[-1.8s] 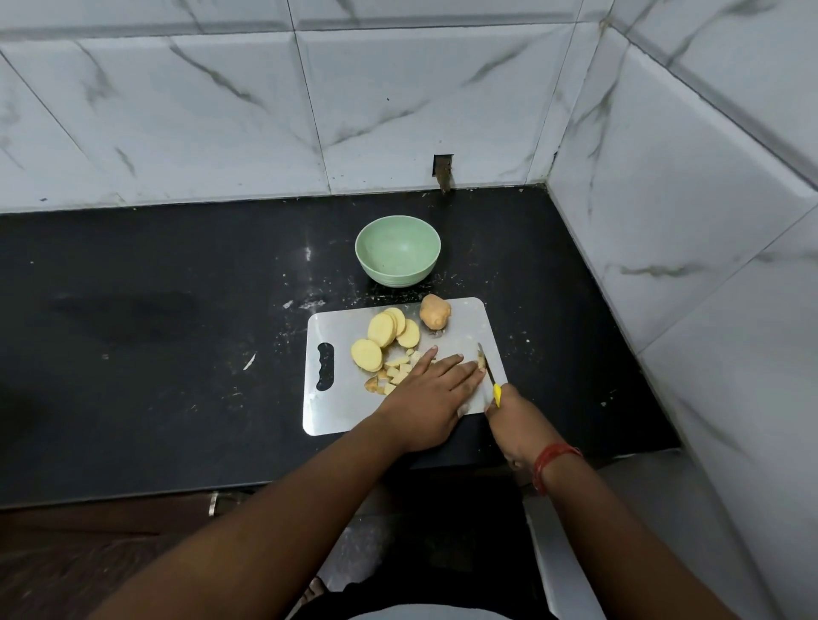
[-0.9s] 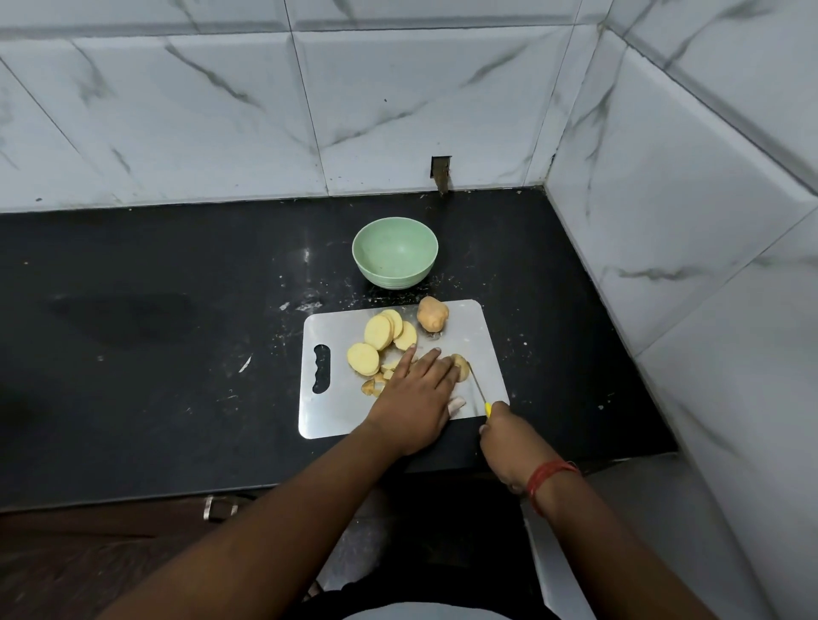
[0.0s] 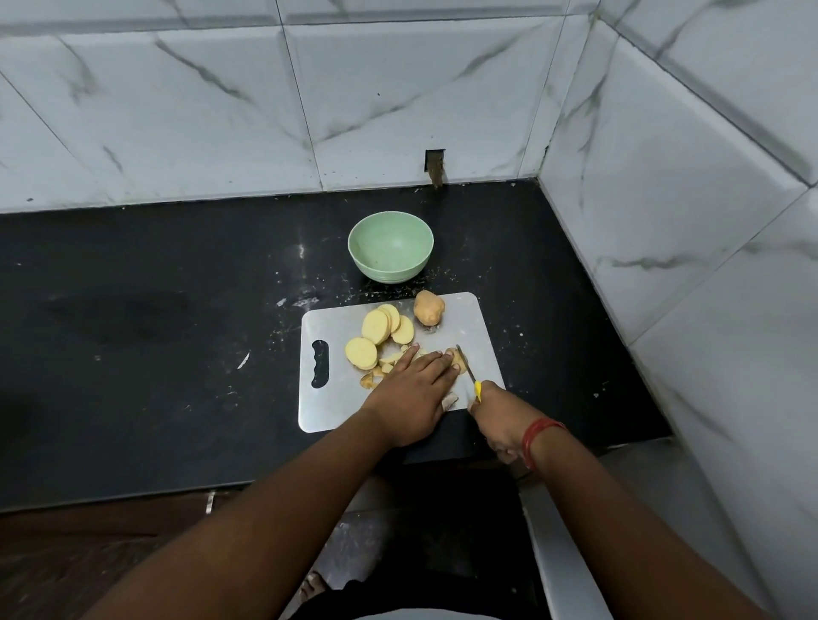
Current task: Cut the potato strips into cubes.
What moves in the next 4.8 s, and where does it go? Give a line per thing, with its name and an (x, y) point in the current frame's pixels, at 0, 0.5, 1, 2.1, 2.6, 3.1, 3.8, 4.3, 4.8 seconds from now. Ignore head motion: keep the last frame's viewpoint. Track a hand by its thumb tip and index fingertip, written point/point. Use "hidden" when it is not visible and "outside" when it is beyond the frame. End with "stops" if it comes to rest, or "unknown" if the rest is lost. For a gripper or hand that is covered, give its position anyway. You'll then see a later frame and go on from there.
yellow-handled knife: (474, 380) (490, 412) (471, 378) (470, 383) (491, 402) (491, 380) (478, 383) stops
right hand: (475, 403)/(474, 404) (487, 434)/(494, 440) (473, 400)/(473, 403) (483, 394)/(481, 403) (487, 424)/(491, 426) (497, 400)/(500, 396) (482, 404)/(480, 406) stops

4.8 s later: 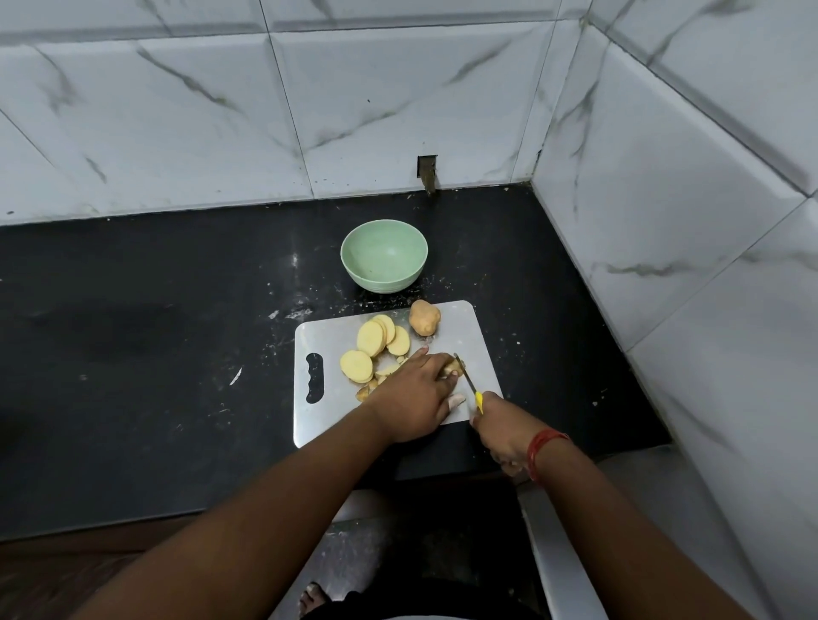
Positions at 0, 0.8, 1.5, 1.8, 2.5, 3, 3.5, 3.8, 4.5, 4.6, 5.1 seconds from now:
yellow-handled knife: (476, 391) (493, 410) (471, 392) (470, 394) (477, 406) (466, 396) (479, 424) (470, 401) (468, 416) (473, 423) (520, 413)
potato end piece with skin: (454, 368) (456, 367) (454, 368) (455, 368) (454, 368) (454, 369) (453, 370) (453, 369) (452, 369) (453, 369) (437, 367)
left hand: (458, 395)/(449, 375) (455, 391)/(450, 376) (445, 400)/(444, 376) (447, 402)/(444, 377) (449, 409)/(444, 373) (448, 407)/(444, 373) (448, 407)/(443, 372) (445, 409)/(439, 374) (446, 405)/(438, 372) (447, 406)/(439, 373) (480, 405)/(469, 366)
right hand: (477, 416)/(476, 418) (492, 442)/(494, 435) (473, 414)/(474, 415) (473, 425)/(471, 425) (474, 426)/(480, 431) (467, 420)/(472, 420) (476, 448)/(483, 449) (469, 424)/(474, 425) (465, 439)/(473, 444) (471, 448)/(479, 451) (509, 435)/(516, 446)

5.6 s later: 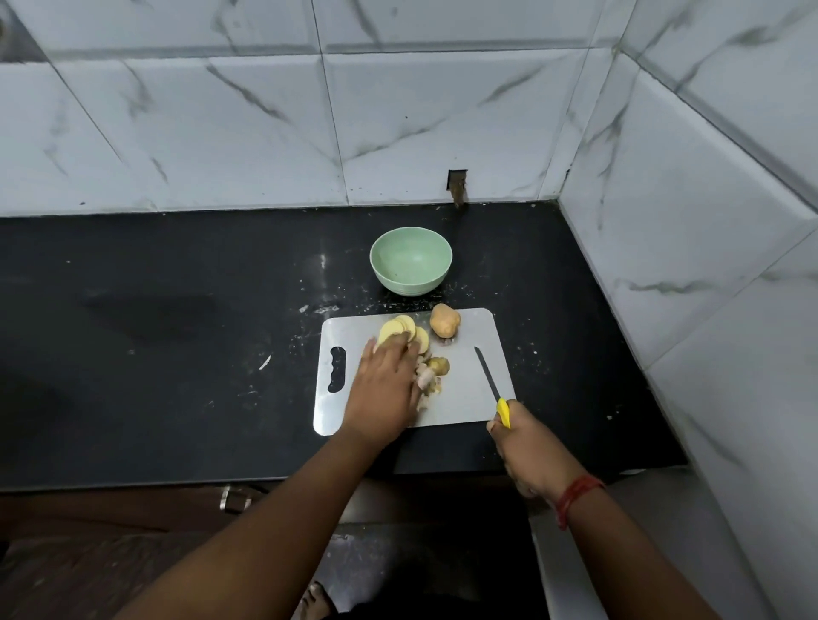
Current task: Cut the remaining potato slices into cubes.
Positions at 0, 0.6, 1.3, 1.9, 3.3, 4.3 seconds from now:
yellow-handled knife: (498, 398) (475, 383) (490, 377) (487, 379) (467, 377) (532, 379)
oval potato slice: (379, 363) (382, 365) (410, 363) (425, 382) hidden (475, 385)
oval potato slice: hidden hidden (377, 341) hidden (363, 352) (362, 350)
left hand: (420, 376)/(413, 344) (394, 376)/(371, 356) (393, 336)/(366, 342) (440, 391)/(424, 367) (369, 321)/(348, 354) (461, 407)/(468, 379)
right hand: (490, 417)/(494, 427) (464, 403)/(470, 413) (478, 396)/(482, 406) (476, 397)/(478, 403) (456, 398)/(462, 407) (515, 393)/(515, 399)

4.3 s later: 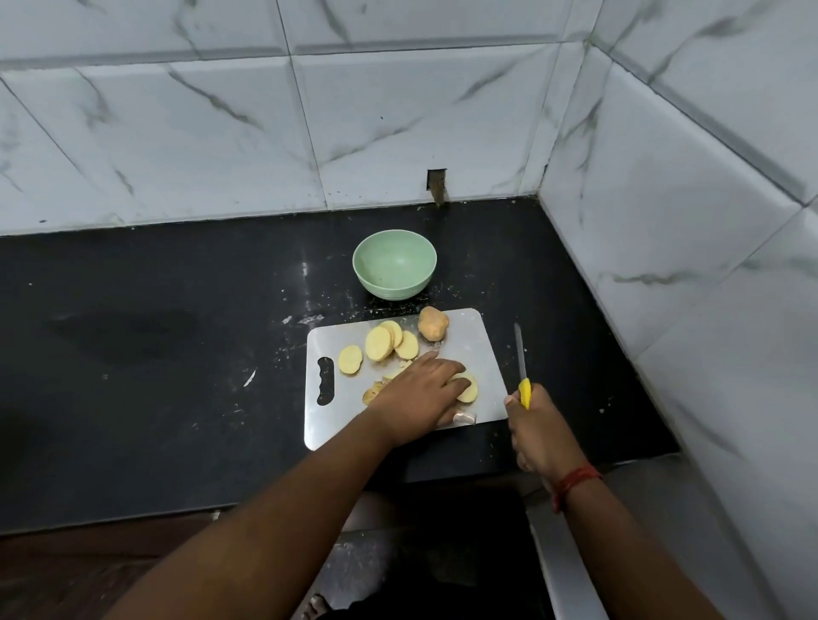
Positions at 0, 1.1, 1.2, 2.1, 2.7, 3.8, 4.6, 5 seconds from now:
yellow-handled knife: (524, 378) (485, 402) (491, 418) (480, 402) (489, 404) (493, 420) (473, 395) (471, 394)
right hand: (507, 394)/(508, 399) (493, 433)/(493, 426) (498, 453)/(499, 443) (487, 431)/(488, 425) (492, 430)/(496, 431) (492, 443)/(498, 448) (483, 421)/(482, 420) (482, 422)/(481, 417)

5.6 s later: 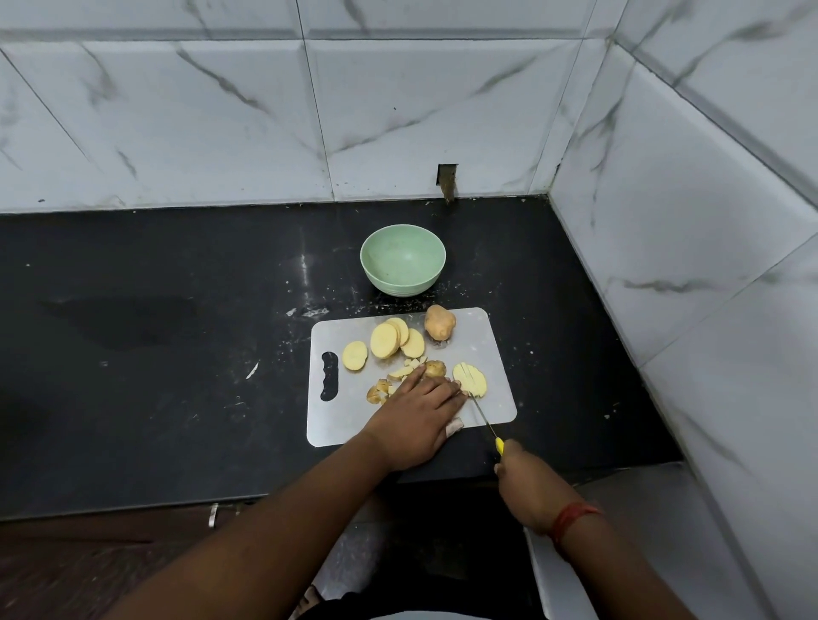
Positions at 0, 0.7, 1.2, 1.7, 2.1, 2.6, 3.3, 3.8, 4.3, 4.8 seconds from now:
yellow-handled knife: (496, 436) (495, 357) (478, 357) (493, 356) (493, 356) (487, 358) (487, 360) (494, 352) (489, 356) (500, 365)
left hand: (456, 419)/(461, 391) (464, 417)/(463, 387) (462, 415)/(458, 386) (462, 417)/(451, 386) (466, 415)/(452, 377) (464, 415)/(452, 375) (472, 416)/(456, 375) (461, 406)/(456, 375) (460, 405)/(456, 374) (471, 416)/(473, 373)
right hand: (500, 469)/(500, 467) (488, 380)/(496, 373) (483, 383)/(476, 356) (494, 378)/(501, 377) (492, 377)/(498, 365) (490, 376)/(492, 357) (489, 380)/(494, 374) (491, 374)/(492, 366) (489, 376)/(494, 377) (498, 380)/(500, 380)

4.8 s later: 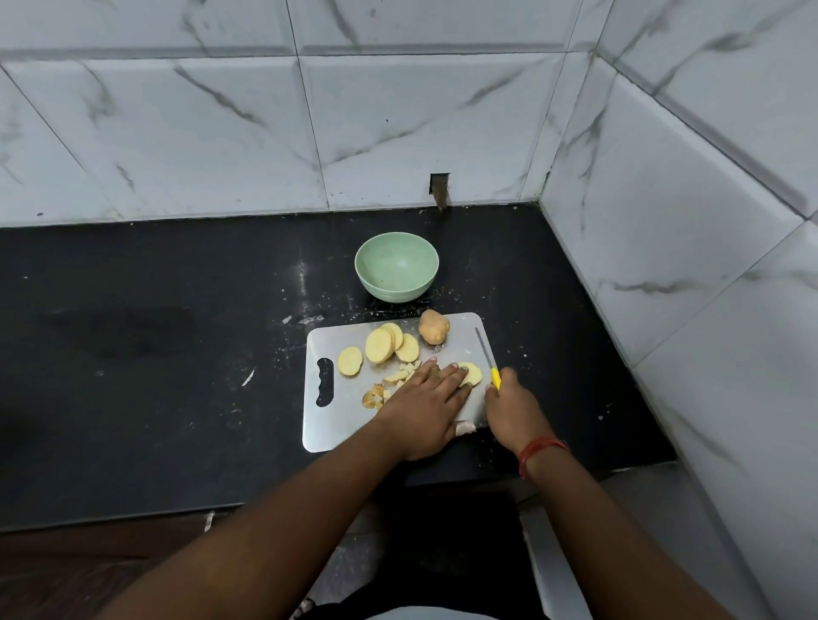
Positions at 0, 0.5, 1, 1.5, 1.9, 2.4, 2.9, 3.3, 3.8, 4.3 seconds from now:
yellow-handled knife: (493, 368) (484, 389) (503, 433) (480, 394) (496, 439) (475, 391) (492, 431) (472, 393) (469, 400) (484, 433)
left hand: (465, 419)/(468, 377) (466, 416)/(468, 378) (464, 413)/(468, 376) (459, 415)/(463, 378) (462, 415)/(462, 377) (456, 411)/(459, 376) (456, 416)/(456, 377) (451, 414)/(451, 379) stops
right hand: (492, 383)/(494, 383) (490, 415)/(491, 412) (505, 461)/(505, 459) (489, 426)/(489, 417) (499, 467)/(500, 466) (484, 425)/(484, 415) (493, 453)/(497, 461) (477, 418)/(478, 418) (475, 428)/(473, 431) (486, 459)/(492, 458)

